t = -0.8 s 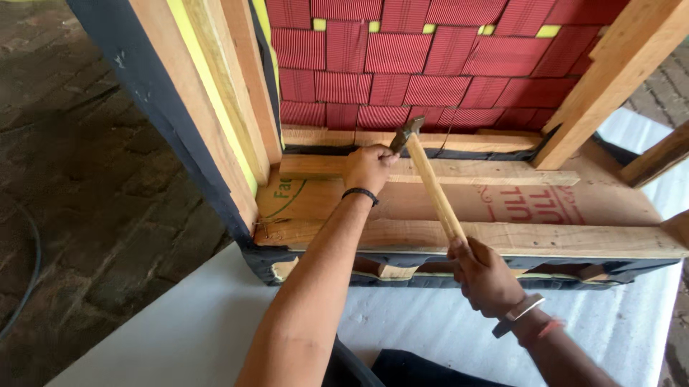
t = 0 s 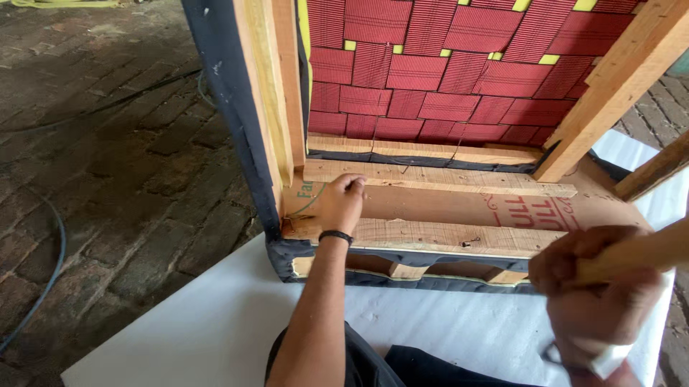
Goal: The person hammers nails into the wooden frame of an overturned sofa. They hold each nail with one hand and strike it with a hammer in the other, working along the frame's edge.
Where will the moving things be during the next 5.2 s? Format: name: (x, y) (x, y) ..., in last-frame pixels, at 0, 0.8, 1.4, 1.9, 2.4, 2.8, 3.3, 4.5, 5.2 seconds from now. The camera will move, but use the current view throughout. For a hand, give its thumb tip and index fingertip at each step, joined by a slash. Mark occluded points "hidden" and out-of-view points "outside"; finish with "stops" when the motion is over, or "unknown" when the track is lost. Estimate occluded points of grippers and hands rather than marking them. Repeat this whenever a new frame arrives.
wooden-handled hammer: (641, 254) (471, 212) (493, 211) (464, 216) (443, 212) (658, 261) (584, 205) (511, 197) (595, 153)
right hand: (622, 267)/(559, 252) (489, 252)/(468, 278) (514, 259)/(485, 283) (482, 260)/(463, 287) (464, 249)/(452, 279) (659, 250)/(574, 246) (590, 241)/(525, 253) (522, 248)/(490, 273) (593, 252)/(535, 261)

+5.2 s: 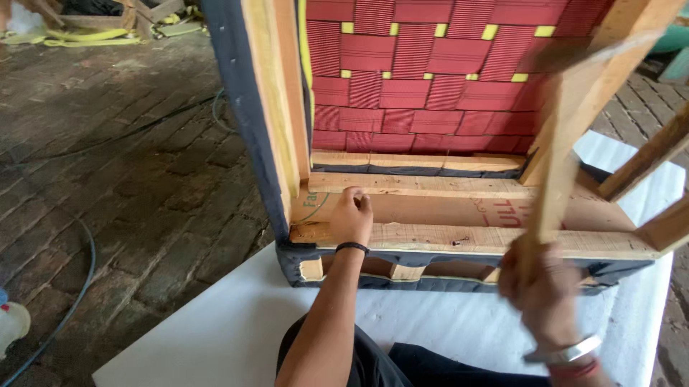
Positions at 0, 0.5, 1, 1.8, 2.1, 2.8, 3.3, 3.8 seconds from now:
wooden-handled hammer: (558, 156) (454, 205) (424, 216) (482, 178) (502, 152) (430, 264) (442, 278) (437, 278)
small bunch of nails: (357, 201) (343, 205) (347, 205) (341, 198) (324, 197) (309, 204) (311, 199) (375, 235)
left hand: (364, 195)/(357, 189) (352, 196)/(341, 186) (355, 196)/(345, 186) (353, 196)/(347, 187) (337, 193)/(330, 187) (320, 195)/(317, 193) (322, 194)/(320, 189) (386, 233)/(381, 228)
right hand: (562, 242)/(516, 254) (479, 250)/(459, 275) (450, 246)/(445, 277) (512, 241)/(486, 263) (469, 215)/(452, 247) (431, 328)/(439, 346) (431, 341)/(435, 348) (430, 337)/(432, 339)

